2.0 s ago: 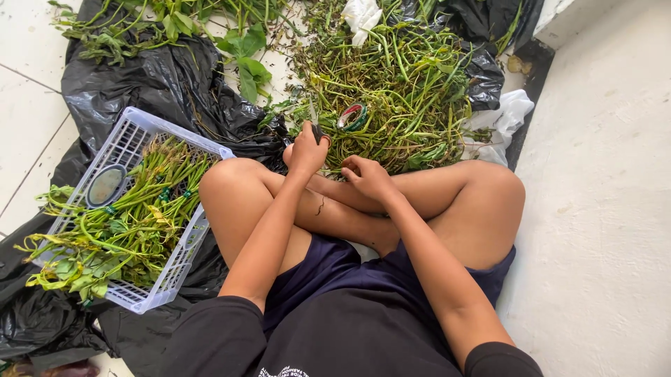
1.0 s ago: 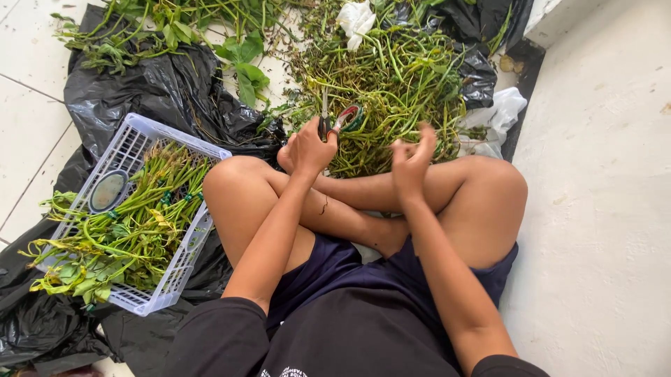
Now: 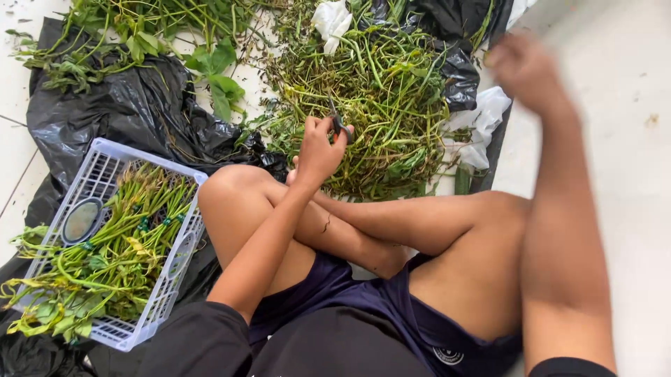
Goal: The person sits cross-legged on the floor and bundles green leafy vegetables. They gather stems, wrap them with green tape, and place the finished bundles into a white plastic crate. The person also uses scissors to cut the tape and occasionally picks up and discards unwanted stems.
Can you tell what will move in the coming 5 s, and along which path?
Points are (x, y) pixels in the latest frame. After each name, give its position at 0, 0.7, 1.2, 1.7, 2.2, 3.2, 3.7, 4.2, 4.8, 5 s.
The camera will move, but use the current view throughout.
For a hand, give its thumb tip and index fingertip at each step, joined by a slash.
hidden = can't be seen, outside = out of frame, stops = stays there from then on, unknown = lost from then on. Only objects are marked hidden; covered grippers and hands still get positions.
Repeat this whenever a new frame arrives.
scissors with black and orange handles: (337, 126) (277, 82) (281, 86) (287, 102) (279, 112) stops
roll of green tape: (337, 133) (337, 133) (337, 133) (337, 133) (334, 130) (318, 97) (315, 99) (311, 93) (316, 98) (313, 100)
tangled heap of green stems: (372, 107) (372, 107) (372, 107) (386, 95) (388, 94) (369, 108) (371, 114) (404, 98) (371, 108) (371, 108)
left hand: (349, 129)/(337, 133) (280, 90)/(268, 72) (281, 96)/(279, 82) (286, 113)/(284, 100) (339, 124)/(332, 112) (322, 90)/(322, 92) (323, 91)/(318, 97) (320, 87)/(315, 92) (321, 94)/(316, 97) (319, 96)/(314, 99)
right hand: (502, 62)/(499, 44) (412, 125)/(423, 131) (387, 145)/(405, 131) (420, 87)/(417, 77) (421, 77)/(423, 66) (369, 155)/(352, 125) (386, 139)/(384, 129) (463, 55)/(469, 56) (420, 111)/(420, 93) (390, 109)/(407, 79)

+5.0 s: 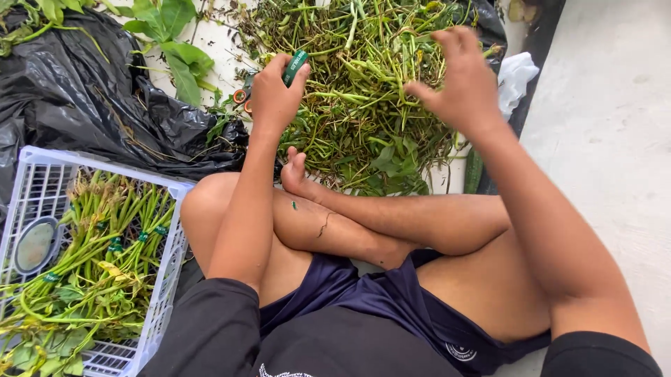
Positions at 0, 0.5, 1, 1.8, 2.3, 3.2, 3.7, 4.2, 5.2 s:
roll of green tape: (295, 68) (295, 67) (296, 70) (304, 75) (289, 59) (294, 94) (286, 109) stops
tangled heap of green stems: (377, 89) (395, 77) (400, 60) (373, 80) stops
long thick green stem: hidden hidden hidden hidden hidden (464, 68) (370, 133) (341, 108) (377, 82)
left hand: (304, 68)/(296, 72) (304, 67)/(296, 70) (303, 69)/(295, 72) (314, 68)/(314, 79) (283, 56)/(284, 50) (305, 97)/(294, 98) (319, 77)/(354, 103) (321, 101)/(341, 88) (327, 110)/(319, 92)
right hand: (408, 86)/(433, 39) (435, 65)/(443, 25) (440, 91)/(448, 50) (410, 86)/(409, 75) (391, 95)/(391, 77) (442, 49)/(434, 22) (373, 135)/(354, 123) (369, 145)/(346, 119) (390, 97)/(386, 87)

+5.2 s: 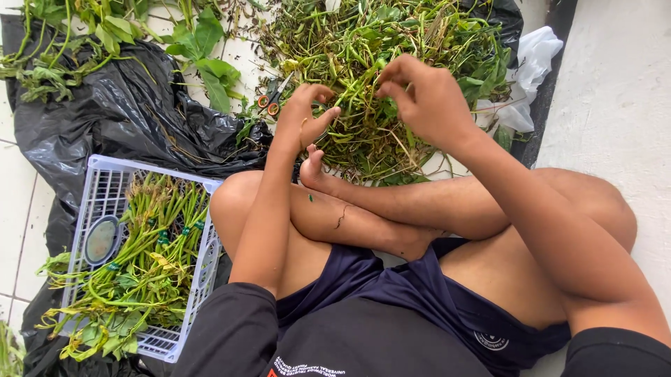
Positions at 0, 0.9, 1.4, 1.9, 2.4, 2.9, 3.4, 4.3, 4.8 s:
long thick green stem: (375, 79) (396, 73) (405, 62) (392, 60) (402, 64) (421, 60) (451, 94) (625, 41) (622, 29)
green stem with yellowed leaves: hidden (321, 46) (316, 95) (322, 51) (349, 92) (346, 101) (349, 105) (328, 119) (337, 114)
left hand: (338, 113)/(330, 97) (312, 78)/(323, 69) (315, 87)/(325, 81) (330, 87)/(335, 85) (341, 103)/(347, 98) (362, 121)/(342, 108) (354, 125)/(339, 124) (335, 143)/(331, 129) (332, 101)/(325, 100)
right hand: (389, 91)/(384, 82) (393, 93)/(397, 44) (398, 75)/(401, 45) (398, 77)/(399, 69) (401, 82)/(407, 54) (421, 80)/(423, 42) (444, 112)/(451, 59) (460, 140)/(464, 113) (618, 9)/(610, 5)

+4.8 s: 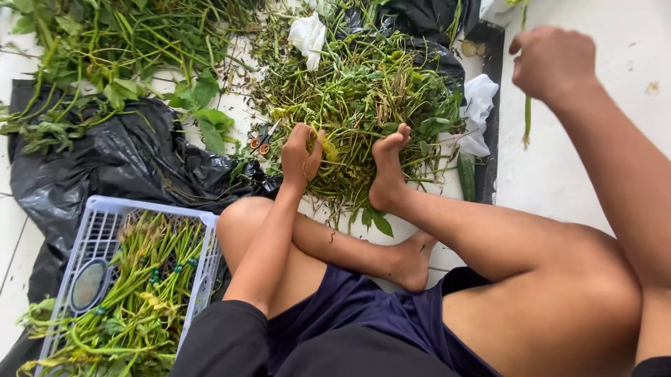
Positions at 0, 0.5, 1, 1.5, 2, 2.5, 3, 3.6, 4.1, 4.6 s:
tangled heap of green stems: (356, 110) (356, 110) (356, 110) (356, 110) (356, 110) (356, 110) (368, 98) (356, 87) (349, 98) (344, 92)
long thick green stem: (526, 68) (473, 94) (442, 119) (469, 123) (417, 108) (429, 37) hidden hidden hidden hidden
green stem with yellowed leaves: (325, 145) (296, 114) (290, 117) (282, 141) (296, 112) hidden hidden hidden hidden hidden
left hand: (320, 135)/(315, 134) (307, 116)/(302, 119) (300, 121)/(294, 118) (290, 140)/(284, 139) (302, 110)/(303, 117) (343, 94)/(323, 87) (326, 90)/(325, 79) (285, 65)/(277, 62) (273, 90)/(266, 81) (295, 72)/(291, 73)
right hand: (520, 56)/(514, 54) (479, 107)/(473, 104) (449, 114)/(443, 109) (471, 114)/(467, 104) (426, 109)/(423, 106) (428, 51)/(432, 54) (388, 95)/(393, 81) (422, 39)/(421, 35) (426, 28)/(430, 43) (387, 63)/(372, 47)

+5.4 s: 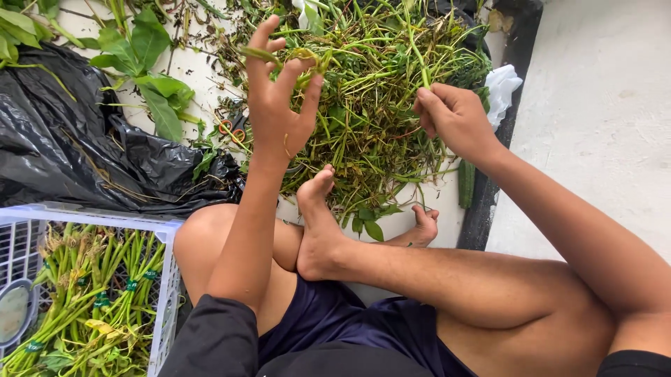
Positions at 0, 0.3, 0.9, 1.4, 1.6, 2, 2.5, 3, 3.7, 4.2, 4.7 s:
small bunch of leafy green stems: (417, 58) (404, 41) (366, 89) (425, 72) (491, 67) (440, 105) (414, 112) (405, 116) (403, 118) (382, 116) (374, 120)
left hand: (321, 71)/(314, 61) (332, 86)/(324, 91) (341, 97)/(336, 97) (352, 108)/(344, 88) (358, 108)/(345, 95) (363, 103)/(349, 82) (400, 129)/(394, 118) (370, 106)/(371, 101) (342, 92)/(351, 93) (320, 86)/(328, 84) (313, 86)/(319, 87)
right hand: (422, 93)/(417, 117) (408, 89)/(401, 83) (391, 108)/(388, 98) (459, 86)/(459, 83) (565, 74)/(567, 57) (494, 115)/(489, 106) (434, 127)/(438, 116) (442, 127)/(446, 115) (445, 141)/(442, 121) (403, 142)/(404, 110) (399, 139)/(399, 132)

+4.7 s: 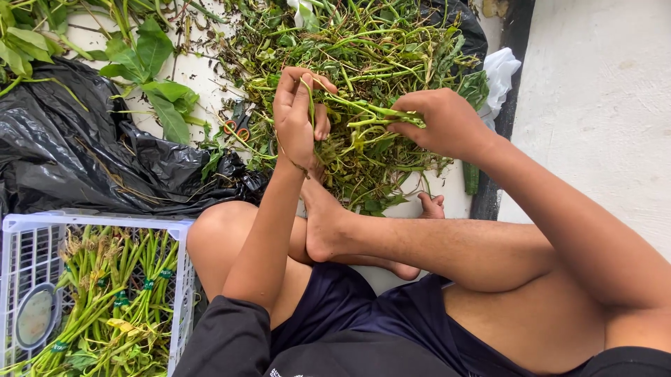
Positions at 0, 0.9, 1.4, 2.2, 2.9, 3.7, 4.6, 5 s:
small bunch of leafy green stems: (367, 110) (436, 65) (377, 76) (348, 76) (372, 90) (365, 100) (351, 84) (255, 74)
left hand: (304, 80)/(310, 81) (355, 114)/(368, 118) (365, 97)/(385, 89) (346, 91)/(325, 67) (340, 100)/(352, 133) (344, 131)/(359, 124) (339, 133)/(347, 133) (253, 90)/(272, 82)
right hand: (394, 128)/(393, 121) (443, 68)/(437, 35) (390, 130)/(377, 83) (405, 95)/(403, 96) (389, 102)/(391, 93) (368, 113)/(330, 127) (347, 82)/(333, 91) (361, 97)/(367, 73)

